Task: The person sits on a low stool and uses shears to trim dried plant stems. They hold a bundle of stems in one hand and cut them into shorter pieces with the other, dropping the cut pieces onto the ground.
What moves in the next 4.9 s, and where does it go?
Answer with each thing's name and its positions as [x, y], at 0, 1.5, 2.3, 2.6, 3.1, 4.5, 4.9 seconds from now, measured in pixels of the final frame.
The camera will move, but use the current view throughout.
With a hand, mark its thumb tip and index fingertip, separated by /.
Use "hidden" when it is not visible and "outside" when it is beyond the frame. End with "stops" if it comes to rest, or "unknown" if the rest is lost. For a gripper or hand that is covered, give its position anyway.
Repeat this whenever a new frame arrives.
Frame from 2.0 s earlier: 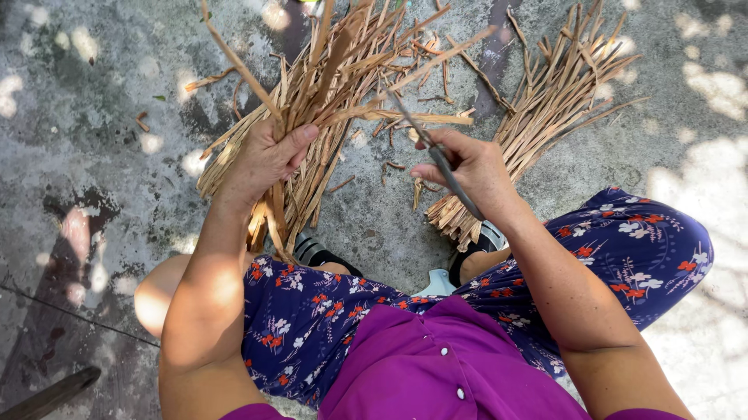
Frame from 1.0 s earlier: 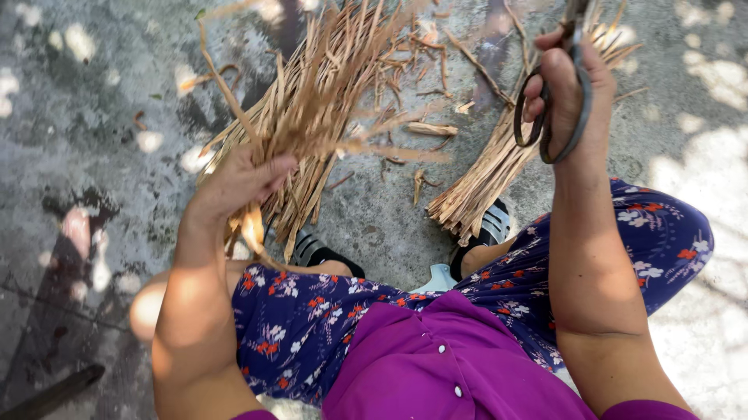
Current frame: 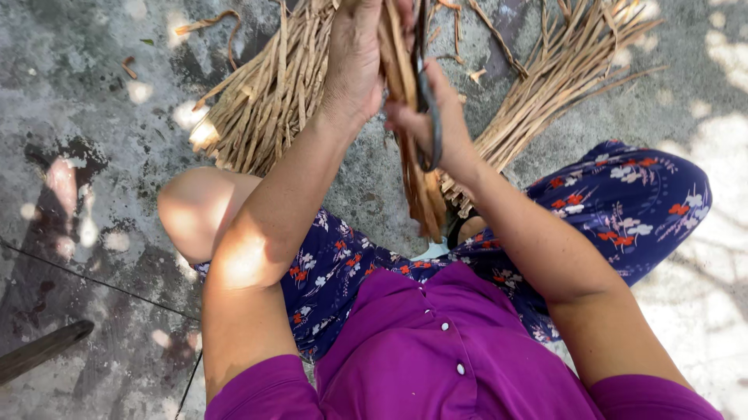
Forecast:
black metal shears: [423, 76] [543, 99] [723, 137] [675, 129] [623, 140] [603, 105] [612, 106]
bundle of dried stems: [400, 82] [496, 112] [512, 147] [495, 162] hidden hidden hidden
bundle of dried stems: hidden hidden hidden hidden hidden [365, 98] [360, 131]
left hand: outside/[399, 4] [511, 117]/[510, 97] [486, 179]/[480, 150] [468, 200]/[461, 181] [482, 204]/[464, 168] [378, 116]/[375, 110] [382, 153]/[377, 149]
right hand: [385, 113]/[398, 73] [519, 99]/[545, 73] outside/[742, 120] [716, 111]/[681, 111] [655, 129]/[636, 125] [595, 92]/[602, 80] [606, 91]/[607, 83]

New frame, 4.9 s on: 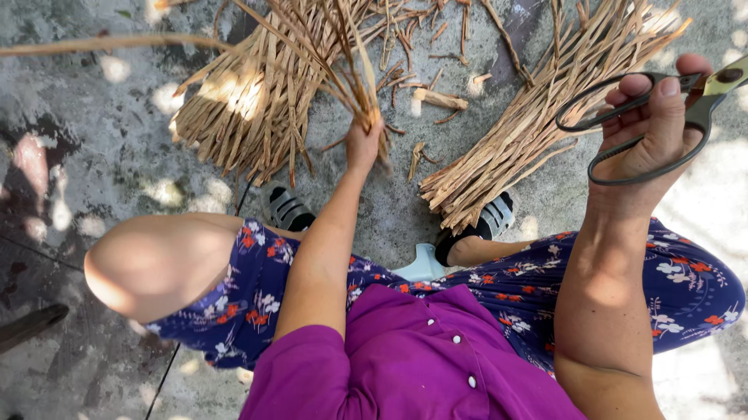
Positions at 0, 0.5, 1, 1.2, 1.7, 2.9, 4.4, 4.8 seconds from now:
black metal shears: [672, 111] [676, 106] [585, 89] [566, 87] [539, 108] [407, 180] [504, 157] [501, 159]
bundle of dried stems: [356, 93] [350, 86] [399, 15] [424, 28] outside outside [382, 82] [368, 68]
left hand: [381, 122]/[374, 115] [380, 124]/[372, 116] [443, 26]/outside [483, 54]/[484, 27] [510, 42]/[511, 28] outside [381, 66]/[429, 41] [386, 79]/[419, 8]
right hand: [669, 92]/[672, 79] [678, 86]/[681, 66] [559, 74]/[575, 52] [544, 75]/[555, 53] [486, 139]/[521, 74] [381, 199]/[392, 169] [457, 192]/[483, 125] [457, 185]/[489, 124]

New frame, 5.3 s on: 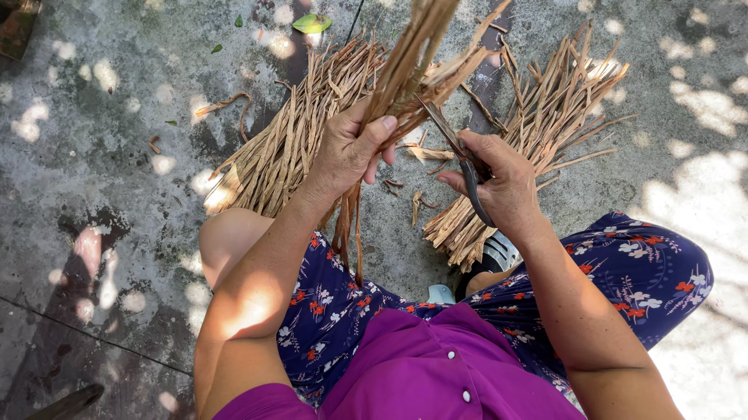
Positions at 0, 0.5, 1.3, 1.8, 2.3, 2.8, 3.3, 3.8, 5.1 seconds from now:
black metal shears: [463, 161] [456, 159] [482, 140] [486, 120] [469, 134] [465, 129] [550, 103] [490, 139] [500, 157]
bundle of dried stems: [380, 117] [382, 115] [312, 114] [299, 123] [284, 125] [322, 132] [324, 129] [354, 144] [359, 152]
left hand: [389, 116]/[404, 110] [388, 113]/[407, 114] [329, 106]/[347, 97] [309, 127]/[328, 119] [297, 132]/[314, 123] [332, 144]/[349, 139] [328, 139]/[338, 145] [362, 158]/[371, 160] [366, 167]/[375, 148]
right hand: [440, 180]/[460, 136] [433, 185]/[449, 143] [468, 146]/[463, 131] [480, 114]/[468, 112] [455, 133]/[444, 132] [452, 138]/[440, 129] [524, 107]/[528, 89] [461, 163]/[470, 119] [469, 169]/[470, 136]

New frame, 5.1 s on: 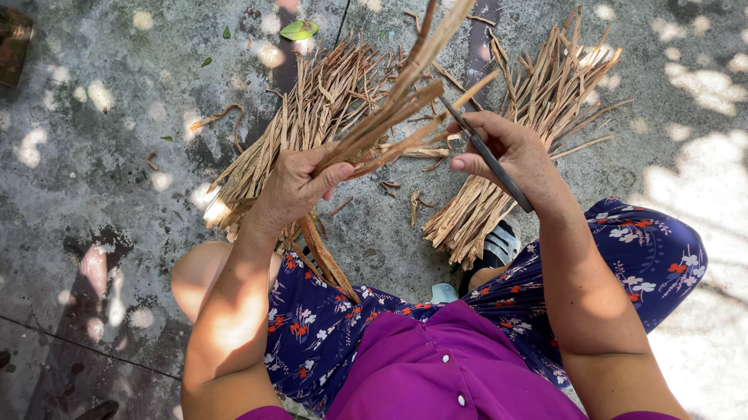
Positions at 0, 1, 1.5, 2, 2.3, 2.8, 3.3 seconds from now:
black metal shears: [483, 149] [499, 107] [522, 92] [559, 78] [563, 85] [398, 169] [507, 103]
bundle of dried stems: [341, 154] [332, 166] [327, 170] [344, 186] [320, 135] [326, 88] [487, 111]
left hand: [349, 168]/[358, 149] [327, 184]/[338, 175] [323, 186]/[331, 182] [330, 206]/[339, 204] [310, 161]/[319, 157] [328, 92]/[349, 102] [453, 153]/[450, 88]
right hand: [451, 164]/[452, 130] [485, 108]/[477, 103] [502, 92]/[499, 85] [548, 72]/[538, 67] [537, 85]/[534, 75] [369, 210]/[385, 137] [460, 122]/[485, 84]

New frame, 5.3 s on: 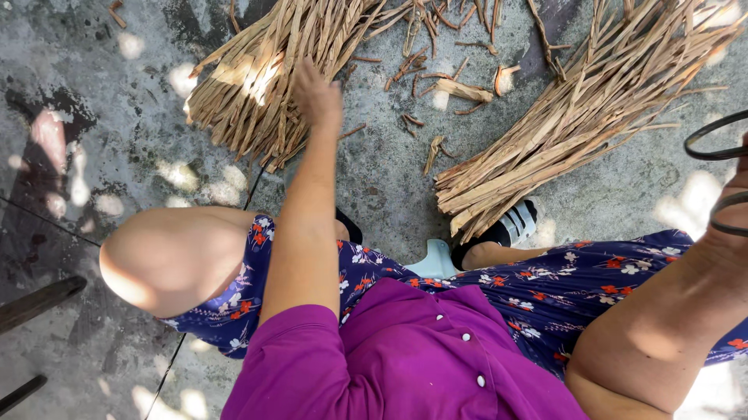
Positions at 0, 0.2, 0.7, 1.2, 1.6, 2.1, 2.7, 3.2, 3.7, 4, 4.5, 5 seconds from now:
black metal shears: hidden [709, 167] [719, 163] [739, 164] outside [697, 134] [667, 128] [732, 122] outside outside [588, 173] [677, 126]
bundle of dried stems: hidden hidden [316, 51] [321, 27] [350, 74] [390, 40] [474, 90] [433, 88] [356, 31] [171, 6] [471, 97] [454, 144]
single dried stem piece: hidden hidden hidden hidden hidden hidden hidden [600, 103] [652, 79] [707, 106] [534, 170] [560, 133]
left hand: [342, 85]/[310, 57] [326, 110]/[288, 80] [318, 94]/[303, 83] [346, 38]/[330, 15] [383, 97]/[378, 101] [394, 14]/[411, 3] [516, 103]/[538, 85] [477, 71]/[502, 77] outside/[404, 7] outside [505, 137]/[505, 113] [476, 158]/[473, 162]

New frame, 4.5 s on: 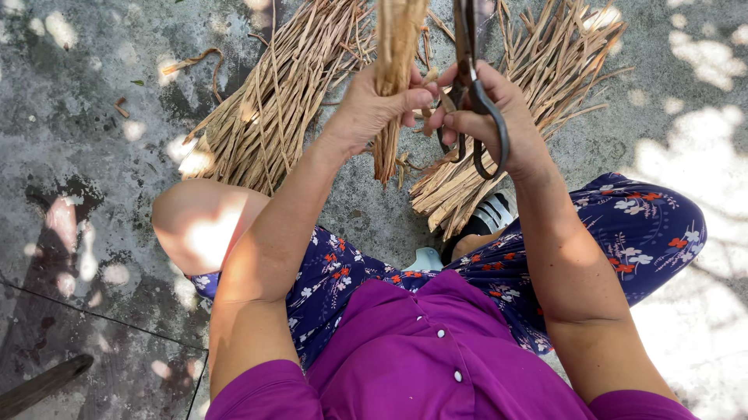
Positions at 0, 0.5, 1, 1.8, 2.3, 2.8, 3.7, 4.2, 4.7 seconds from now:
black metal shears: [470, 87] [521, 64] [537, 66] [470, 92] [462, 95] [469, 92] [459, 101] [458, 98] [465, 94]
bundle of dried stems: [395, 70] [390, 97] [293, 54] [335, 54] [327, 54] [326, 52] [343, 59] [345, 62] [358, 57]
single dried stem piece: [439, 96] [460, 88] hidden hidden hidden hidden hidden hidden hidden
left hand: [422, 89]/[420, 79] [405, 101]/[406, 109] [288, 17]/[288, 11] [363, 39]/[352, 25] [343, 35]/[339, 24] [345, 35]/[339, 21] [360, 44]/[359, 29] [357, 41]/[357, 26] [369, 45]/[368, 30]
right hand: [445, 116]/[442, 82] [494, 72]/[507, 35] [504, 64]/[525, 38] [436, 98]/[457, 69] [426, 108]/[446, 76] [434, 103]/[453, 76] [443, 109]/[442, 83] [427, 111]/[442, 74] [436, 104]/[449, 75]

